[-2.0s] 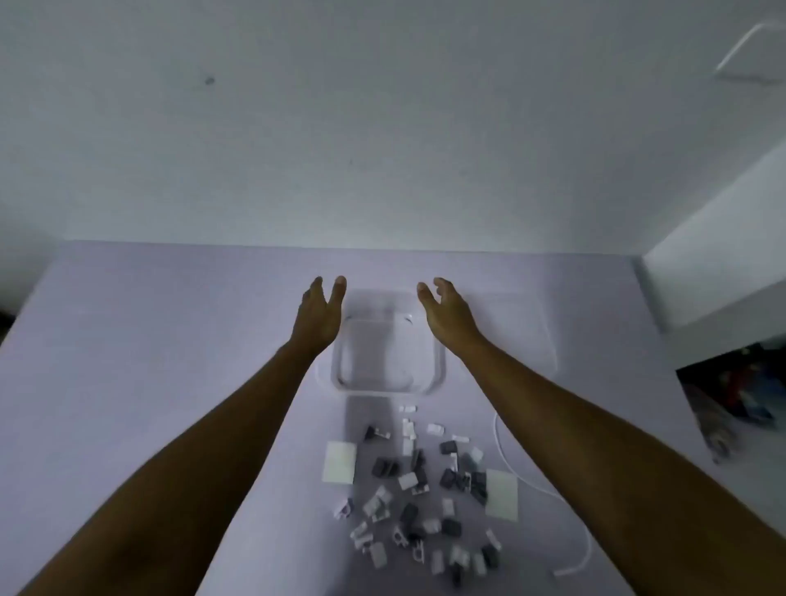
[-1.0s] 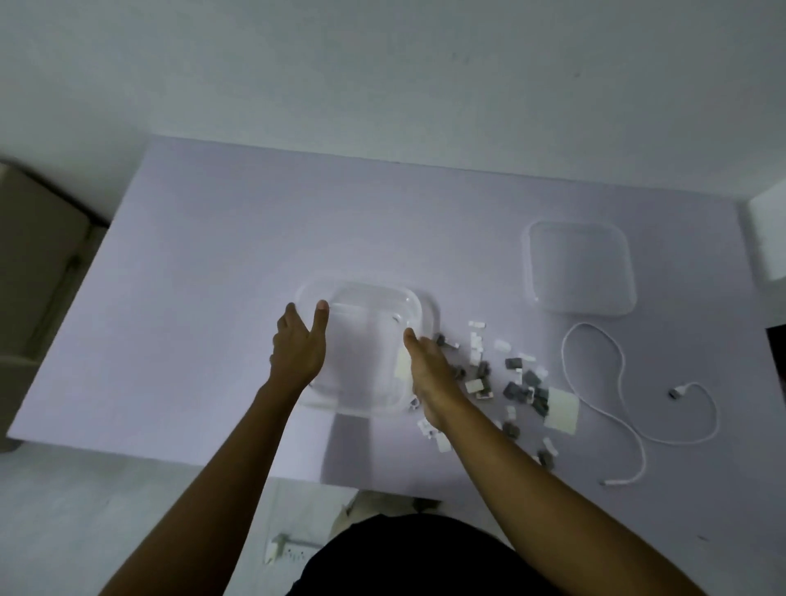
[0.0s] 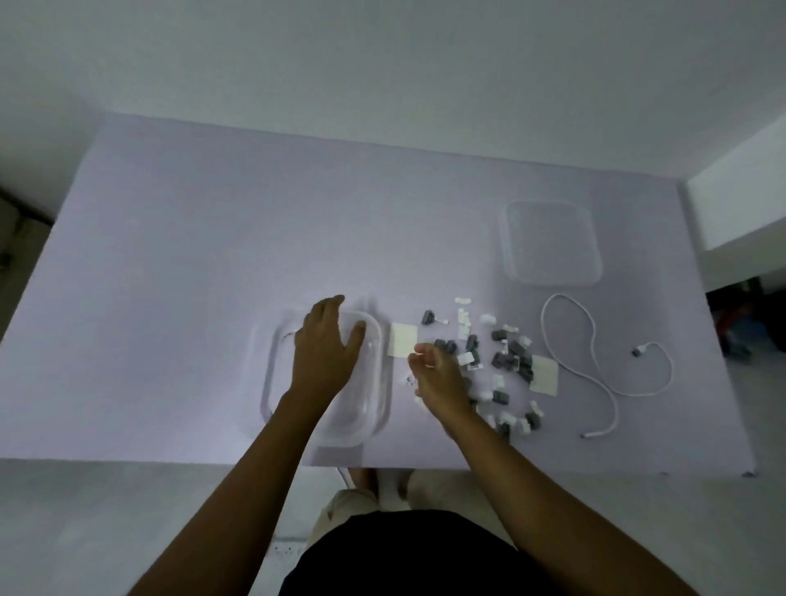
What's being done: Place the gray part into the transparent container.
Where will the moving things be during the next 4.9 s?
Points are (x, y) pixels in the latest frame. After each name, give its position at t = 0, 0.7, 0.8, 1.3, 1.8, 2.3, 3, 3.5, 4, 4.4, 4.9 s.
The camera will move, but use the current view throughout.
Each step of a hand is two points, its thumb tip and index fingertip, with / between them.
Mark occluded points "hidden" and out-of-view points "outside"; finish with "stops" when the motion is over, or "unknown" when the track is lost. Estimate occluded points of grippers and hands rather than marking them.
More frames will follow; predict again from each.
bunch of gray clips: hidden (419, 295) (431, 314) (439, 324) (447, 337) (456, 349) hidden hidden hidden (488, 351) (486, 348)
bunch of gray clips: hidden hidden hidden (479, 345) (496, 333) (535, 365) (532, 347) (555, 383) (539, 372) (529, 366) (545, 370)
left hand: (360, 321)/(340, 298) (429, 313)/(431, 311) (430, 313)/(431, 313) (446, 335)/(440, 337) (443, 337)/(438, 332) (464, 341)/(460, 344) (466, 347)/(450, 351) (467, 343)/(450, 336) (466, 340)/(457, 347) (486, 338)/(469, 360) (492, 346)/(474, 354)
right hand: (411, 355)/(411, 350) (485, 350)/(465, 331) (483, 347)/(462, 333) (484, 341)/(474, 334) (488, 332)/(493, 322) (536, 339)/(540, 355) (526, 342)/(525, 347) (562, 374)/(555, 367) (552, 380)/(546, 398) (527, 379)/(530, 354) (531, 385)/(537, 363)

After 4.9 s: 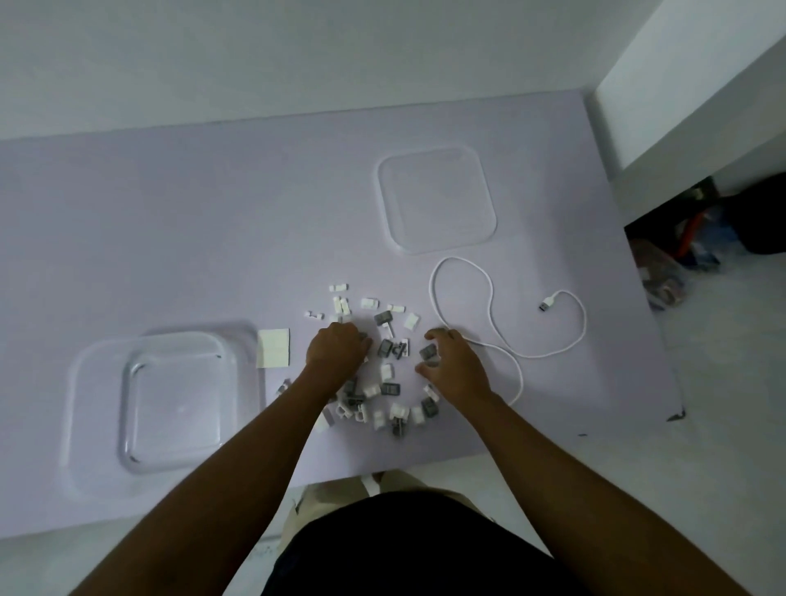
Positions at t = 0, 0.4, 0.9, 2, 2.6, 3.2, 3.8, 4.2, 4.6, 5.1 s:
bunch of gray clips: (364, 338) (364, 335) (365, 331) (389, 348) (378, 340) (368, 333) (394, 314) (400, 317) (392, 311) (353, 338)
bunch of gray clips: (429, 351) (442, 353) (459, 357) (453, 381) (462, 358) (410, 347) (404, 350) (433, 372) (436, 382) (392, 393)
left hand: (368, 335)/(352, 347) (372, 333)/(360, 352) (366, 351)/(374, 344) (393, 358)/(384, 333) (375, 340)/(369, 329) (370, 332)/(366, 323) (387, 321)/(384, 310) (397, 316)/(396, 308) (384, 315)/(384, 309) (353, 340)/(354, 334)
right hand: (419, 369)/(425, 342) (423, 371)/(428, 345) (459, 351)/(459, 350) (445, 379)/(455, 377) (453, 339)/(440, 340) (398, 353)/(408, 339) (402, 358)/(405, 336) (425, 351)/(421, 357) (436, 353)/(415, 368) (389, 397)/(396, 385)

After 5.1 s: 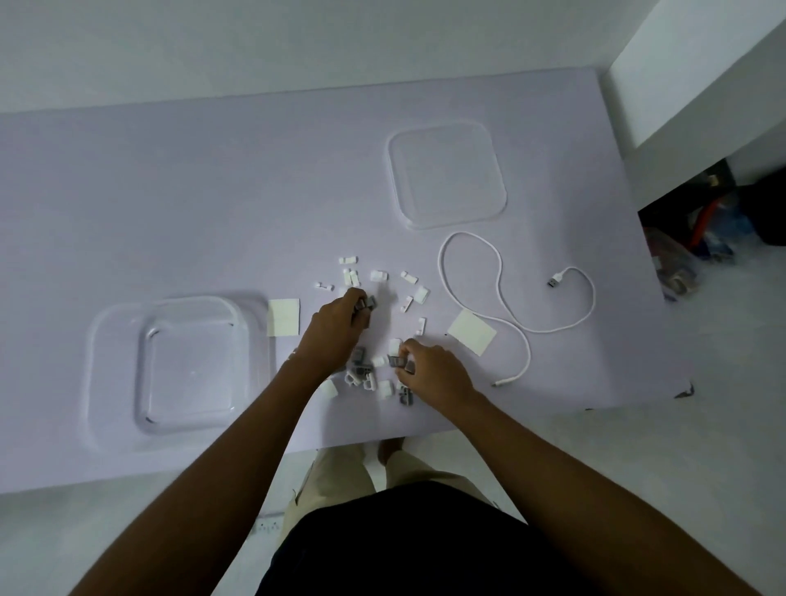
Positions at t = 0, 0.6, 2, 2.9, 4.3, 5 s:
bunch of gray clips: (364, 305) (199, 360) (157, 403) stops
bunch of gray clips: (400, 362) (303, 339) (143, 421) (164, 415) stops
small bunch of gray clips: hidden hidden hidden (340, 408) (431, 395) (448, 376)
left hand: (363, 309)/(364, 303) (195, 362)/(193, 372) (84, 356)/(109, 361) (101, 328)/(91, 320) (348, 364)/(346, 341) (361, 347)/(357, 342)
right hand: (397, 367)/(404, 356) (285, 334)/(296, 348) (130, 405)/(140, 405) (189, 386)/(175, 374) (436, 386)/(432, 389) (438, 370)/(446, 363)

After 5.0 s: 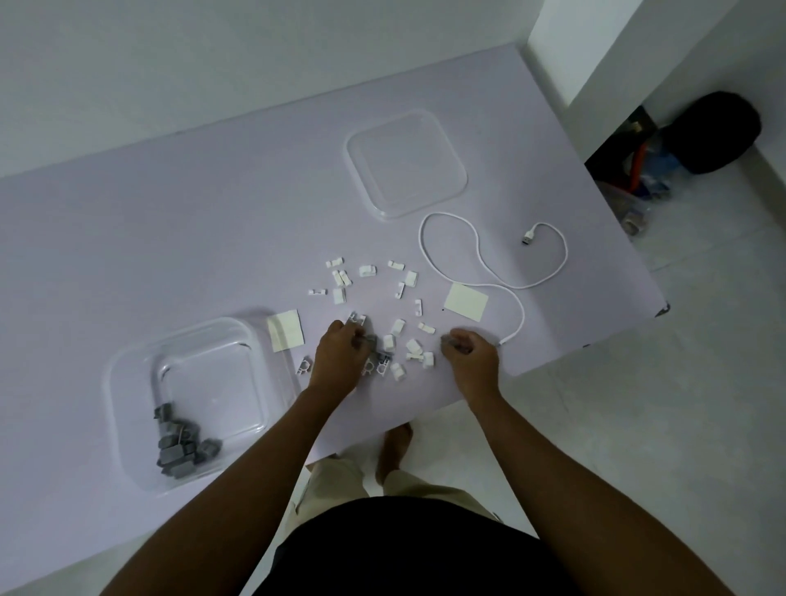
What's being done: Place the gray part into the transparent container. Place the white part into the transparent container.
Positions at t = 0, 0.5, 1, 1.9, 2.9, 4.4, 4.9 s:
small bunch of gray clips: (456, 343) (445, 349) (386, 350) (245, 367) (134, 455) hidden hidden
bunch of white clips: hidden hidden hidden hidden hidden (342, 386) (357, 364)
left hand: (367, 339)/(361, 336) (364, 328)/(359, 344) (363, 315)/(355, 330) (193, 394)/(184, 404) (100, 406)/(109, 402) (289, 355)/(298, 333) (327, 386)/(313, 351)
right hand: (444, 344)/(449, 336) (436, 327)/(436, 341) (381, 350)/(383, 349) (255, 340)/(255, 348) (175, 432)/(165, 427) (335, 401)/(334, 370) (358, 365)/(352, 357)

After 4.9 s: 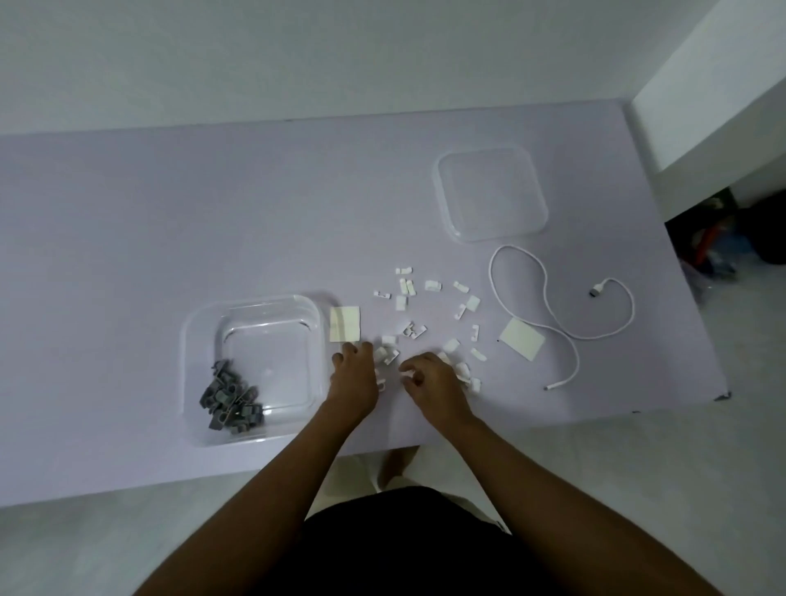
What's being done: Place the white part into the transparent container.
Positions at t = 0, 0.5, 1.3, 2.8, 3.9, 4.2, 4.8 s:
bunch of white clips: hidden (382, 355) (385, 341) (387, 329) (391, 319) (392, 317) hidden
bunch of white clips: (408, 374) (426, 365) (422, 357) (470, 348) (441, 355) (463, 343) (436, 282)
left hand: (375, 387)/(368, 350) (383, 369)/(375, 341) (389, 345)/(381, 348) (390, 330)/(380, 335) (412, 334)/(406, 322) (389, 325)/(392, 325) (387, 287)/(378, 310)
right hand: (409, 375)/(405, 365) (424, 377)/(423, 350) (427, 361)/(426, 351) (465, 334)/(462, 336) (435, 353)/(442, 353) (463, 334)/(455, 338) (432, 286)/(439, 280)

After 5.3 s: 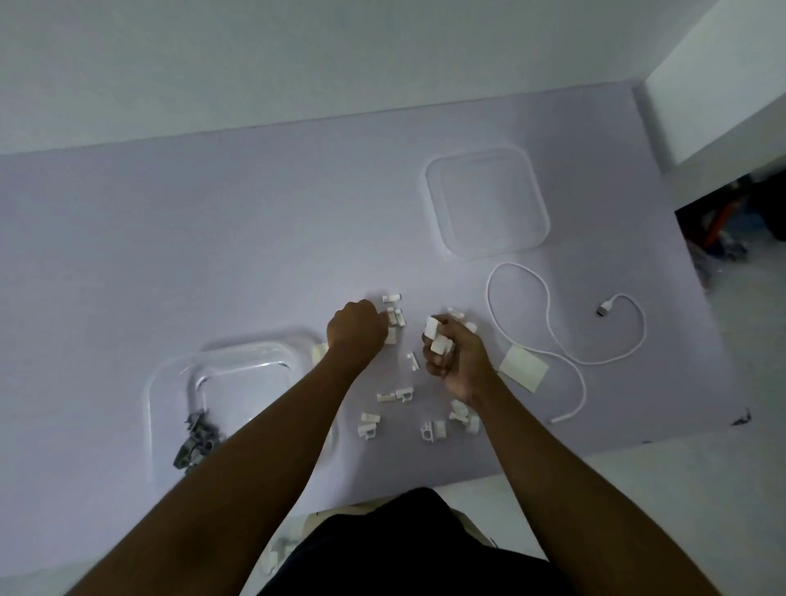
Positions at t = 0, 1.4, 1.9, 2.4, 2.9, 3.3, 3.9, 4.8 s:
bunch of white clips: hidden (244, 414) (235, 422) (258, 444) (279, 453) (272, 453) (265, 460) (253, 473)
bunch of white clips: (437, 338) (375, 358) (357, 361) (351, 366) (339, 373) (339, 368) (247, 473) (241, 479)
left hand: (383, 309)/(366, 319) (246, 398)/(249, 425) (244, 407)/(246, 428) (265, 432)/(257, 449) (283, 440)/(272, 457) (282, 449)/(279, 447) (153, 424)/(147, 419) (211, 394)/(196, 374)
right hand: (434, 326)/(432, 329) (372, 359)/(376, 352) (360, 364)/(357, 353) (348, 371)/(352, 373) (350, 374)/(345, 377) (328, 369)/(333, 358) (249, 473)/(255, 455) (404, 438)/(397, 412)

